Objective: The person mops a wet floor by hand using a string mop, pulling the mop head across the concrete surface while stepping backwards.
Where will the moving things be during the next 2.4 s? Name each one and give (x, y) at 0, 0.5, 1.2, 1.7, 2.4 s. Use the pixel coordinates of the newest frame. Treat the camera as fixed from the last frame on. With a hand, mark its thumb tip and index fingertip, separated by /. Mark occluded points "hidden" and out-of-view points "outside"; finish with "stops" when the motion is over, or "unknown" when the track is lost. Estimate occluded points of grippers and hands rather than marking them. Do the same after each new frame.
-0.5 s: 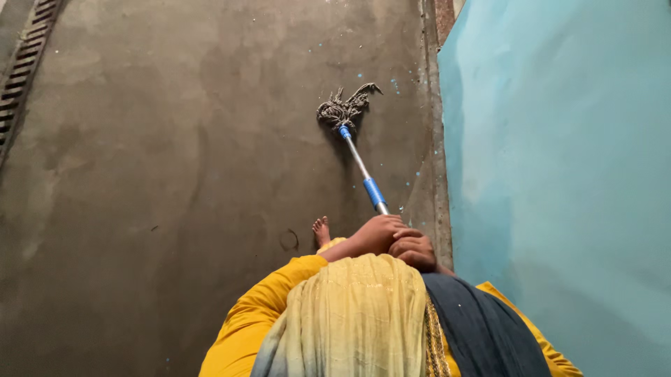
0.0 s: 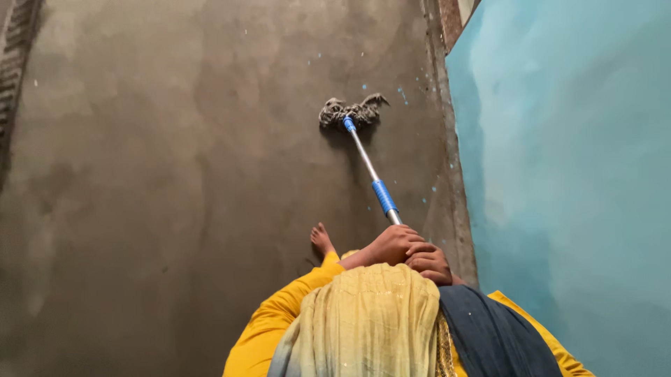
string mop with blue and silver handle: (364, 156) (338, 82) (330, 170) (324, 212) (282, 80)
left hand: (416, 257)/(423, 250) (361, 194)/(366, 188) (383, 261)/(382, 255) (387, 305)/(394, 300) (326, 181)/(328, 175)
right hand: (413, 280)/(415, 276) (353, 206)/(358, 198) (371, 291)/(377, 287) (388, 347)/(390, 340) (301, 185)/(304, 183)

